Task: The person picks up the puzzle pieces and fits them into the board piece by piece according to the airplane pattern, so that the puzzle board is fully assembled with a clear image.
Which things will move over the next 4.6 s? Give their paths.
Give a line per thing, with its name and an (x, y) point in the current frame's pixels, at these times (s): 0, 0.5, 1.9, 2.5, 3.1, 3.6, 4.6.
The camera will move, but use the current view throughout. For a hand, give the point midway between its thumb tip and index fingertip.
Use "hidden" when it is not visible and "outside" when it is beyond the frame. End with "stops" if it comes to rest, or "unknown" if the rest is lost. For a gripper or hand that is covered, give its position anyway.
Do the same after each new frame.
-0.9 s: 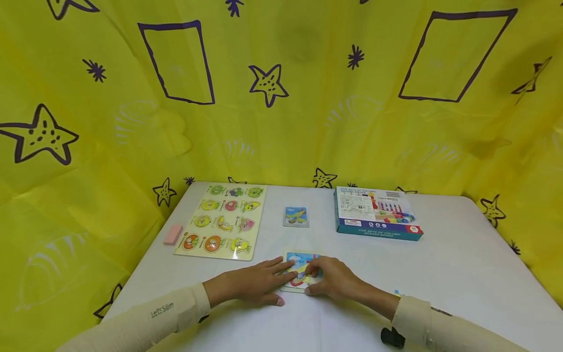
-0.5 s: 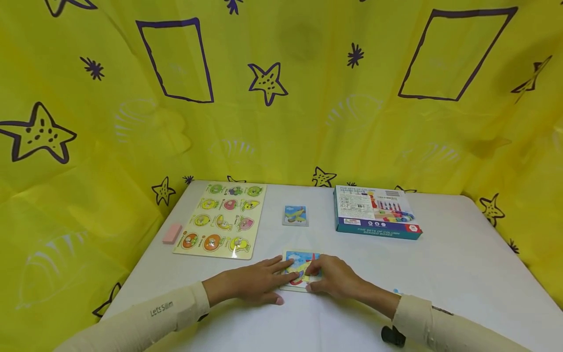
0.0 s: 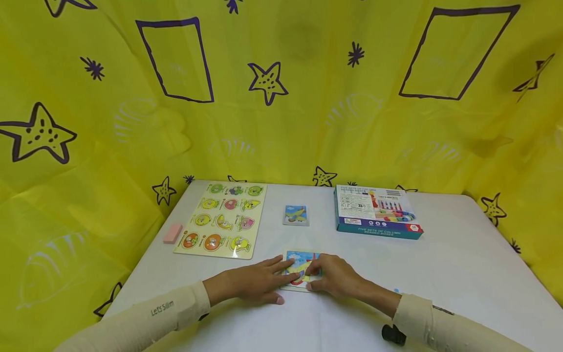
right hand: (310, 284) (311, 283) (313, 282) (316, 280) (363, 277) (405, 296) (403, 302)

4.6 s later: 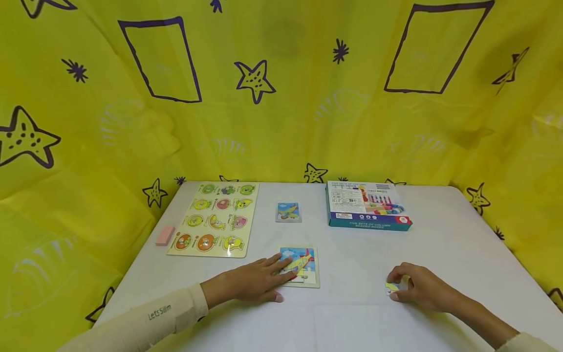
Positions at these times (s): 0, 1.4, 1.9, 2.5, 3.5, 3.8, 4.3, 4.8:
blue and yellow airplane puzzle piece: (392, 287) (387, 285) (337, 277) (308, 272) (305, 273) (305, 271) (304, 272) hidden
right hand: (394, 292) (390, 285) (341, 276) (314, 273) stops

